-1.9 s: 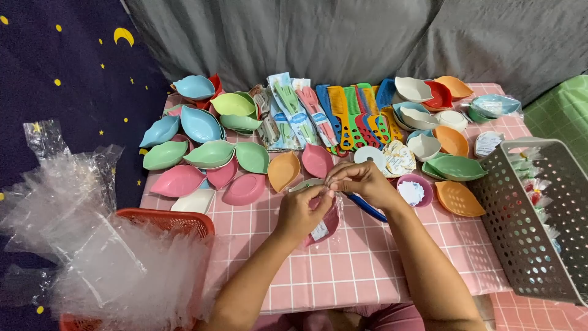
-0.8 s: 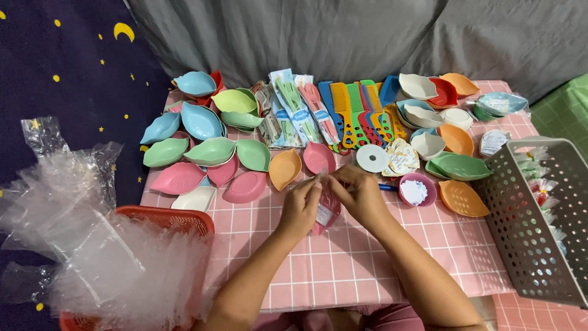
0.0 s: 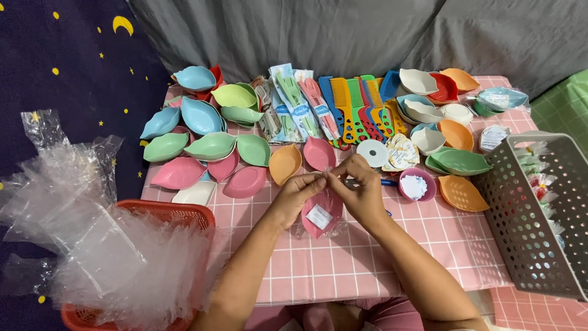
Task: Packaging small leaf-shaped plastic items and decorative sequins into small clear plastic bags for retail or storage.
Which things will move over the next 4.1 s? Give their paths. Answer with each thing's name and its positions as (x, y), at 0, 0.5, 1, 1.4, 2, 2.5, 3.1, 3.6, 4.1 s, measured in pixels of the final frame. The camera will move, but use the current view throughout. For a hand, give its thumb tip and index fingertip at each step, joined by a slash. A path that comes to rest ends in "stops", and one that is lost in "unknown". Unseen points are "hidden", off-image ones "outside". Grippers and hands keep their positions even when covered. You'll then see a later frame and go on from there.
pink leaf dish in clear bag: (322, 211) (309, 195) (308, 193) (301, 187) (298, 182) (288, 179) stops
left hand: (329, 179)/(336, 180) (303, 164)/(310, 164) (300, 161)/(307, 167) (289, 158)/(296, 164) (282, 152)/(290, 157) (274, 149)/(281, 151) (281, 152)/(288, 153) stops
right hand: (324, 171)/(328, 179) (319, 180)/(320, 174) (314, 181)/(315, 178) (334, 165)/(330, 162) (331, 193)/(331, 185) (331, 182)/(330, 178) (331, 185)/(329, 182) (327, 182)/(321, 181) (326, 185)/(325, 181)

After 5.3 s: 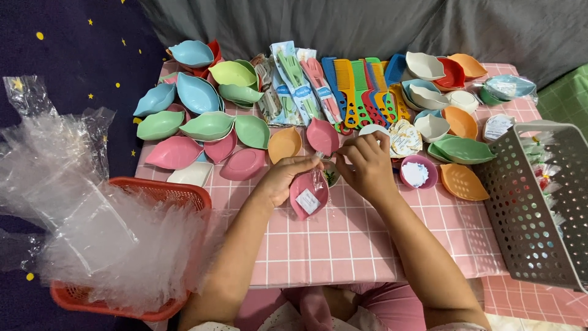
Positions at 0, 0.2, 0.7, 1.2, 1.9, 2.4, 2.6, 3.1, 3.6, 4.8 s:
pink leaf dish in clear bag: (309, 193) (310, 193) (310, 189) (312, 189) (312, 188) (315, 191) (321, 197) (328, 201) (329, 199) (323, 202)
green metallic twist tie: hidden (328, 164) (328, 161) (328, 161) (329, 160) (343, 163) (331, 174) (327, 178) (333, 175) (334, 172)
left hand: (317, 161)/(320, 163) (319, 161)/(323, 164) (321, 161)/(324, 164) (326, 163)/(329, 165) (323, 161)/(327, 164) (321, 161)/(326, 166) (329, 162)/(331, 169) (329, 170)/(328, 179) (338, 175)/(337, 171) (330, 170)/(325, 158)
right hand: (338, 152)/(339, 153) (333, 155)/(336, 159) (332, 164)/(331, 159) (331, 166)/(329, 166) (331, 166)/(330, 166) (349, 162)/(346, 164) (335, 177)/(335, 178) (332, 184)/(334, 184) (335, 179)/(336, 176) (339, 169)/(336, 170)

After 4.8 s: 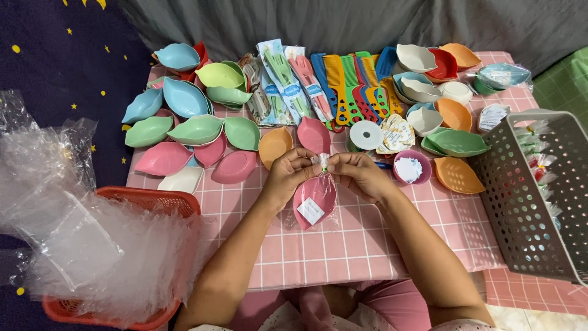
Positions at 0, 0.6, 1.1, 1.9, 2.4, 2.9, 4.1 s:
left hand: (321, 168)/(315, 156) (325, 168)/(320, 157) (320, 164)/(320, 159) (318, 167)/(319, 153) (318, 168)/(313, 165) (321, 168)/(322, 162) (324, 170)/(324, 170)
right hand: (329, 166)/(327, 168) (328, 168)/(323, 169) (324, 175)/(322, 172) (318, 176)/(317, 151) (322, 172)/(321, 166) (325, 168)/(322, 162) (327, 160)/(326, 165)

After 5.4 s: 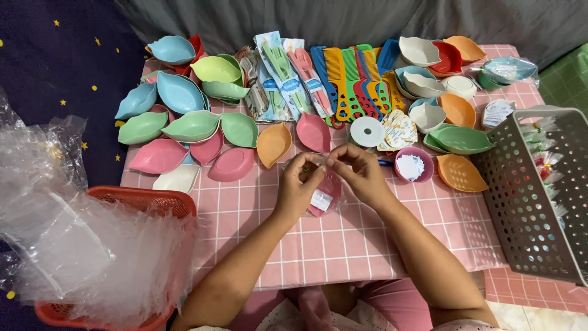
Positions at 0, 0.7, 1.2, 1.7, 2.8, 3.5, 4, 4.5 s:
pink leaf dish in clear bag: (323, 193) (328, 175) (332, 175) (330, 179) (333, 180) (329, 188) stops
green metallic twist tie: hidden (317, 174) (322, 168) (317, 164) (322, 155) (323, 160) stops
left hand: (324, 167)/(324, 160) (321, 164)/(318, 158) (320, 161)/(320, 160) (313, 157)/(313, 161) (317, 160)/(313, 151) (324, 163)/(323, 157) stops
right hand: (328, 163)/(327, 160) (317, 183)/(326, 162) (318, 171)/(325, 167) (321, 169)/(322, 159) (336, 155)/(330, 153) (328, 157)/(327, 160) stops

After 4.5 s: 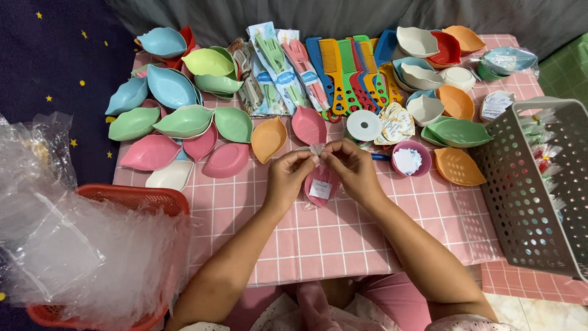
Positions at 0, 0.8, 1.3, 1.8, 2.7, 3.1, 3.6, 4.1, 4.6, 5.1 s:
pink leaf dish in clear bag: (321, 182) (318, 184) (376, 146) outside (566, 233) (559, 236) (552, 240) (551, 242) (541, 238) (533, 226)
gray perforated basket: (539, 184) (539, 184) (539, 184) (539, 184) (563, 189) (556, 195) (549, 194) stops
left hand: (315, 158)/(317, 154) (316, 158)/(317, 157) (281, 141)/(289, 137) (268, 137)/(276, 132) stops
right hand: (323, 155)/(324, 154) (321, 157)/(322, 158) (409, 129)/(402, 127) outside (536, 231)/(545, 216) (523, 236)/(525, 222) (547, 259)/(535, 219) (552, 265)/(539, 215) (546, 265)/(520, 219) (520, 247)/(516, 234)

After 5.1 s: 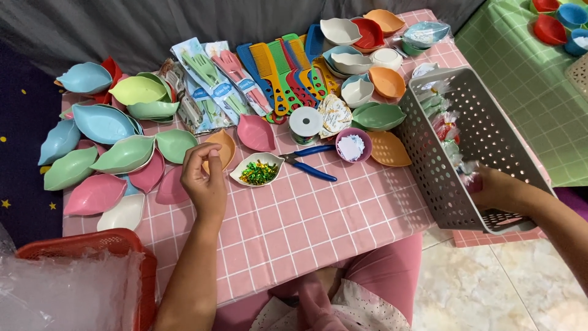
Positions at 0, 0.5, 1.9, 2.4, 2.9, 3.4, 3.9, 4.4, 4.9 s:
small clear plastic bag: hidden hidden hidden hidden (275, 270) (224, 227) (223, 214) (252, 227) (272, 224)
orange leaf-shaped dish: (221, 148) (221, 148) (221, 148) (221, 148) (221, 148) (221, 148) (219, 148) (267, 160) (294, 148)
right hand: (467, 202)/(463, 191) (475, 204)/(473, 192) (363, 112)/(363, 105) (360, 112)/(361, 107) (360, 112)/(363, 106) (359, 110)/(364, 104) (358, 110)/(361, 104) (329, 119)/(327, 115) (312, 134)/(309, 134)

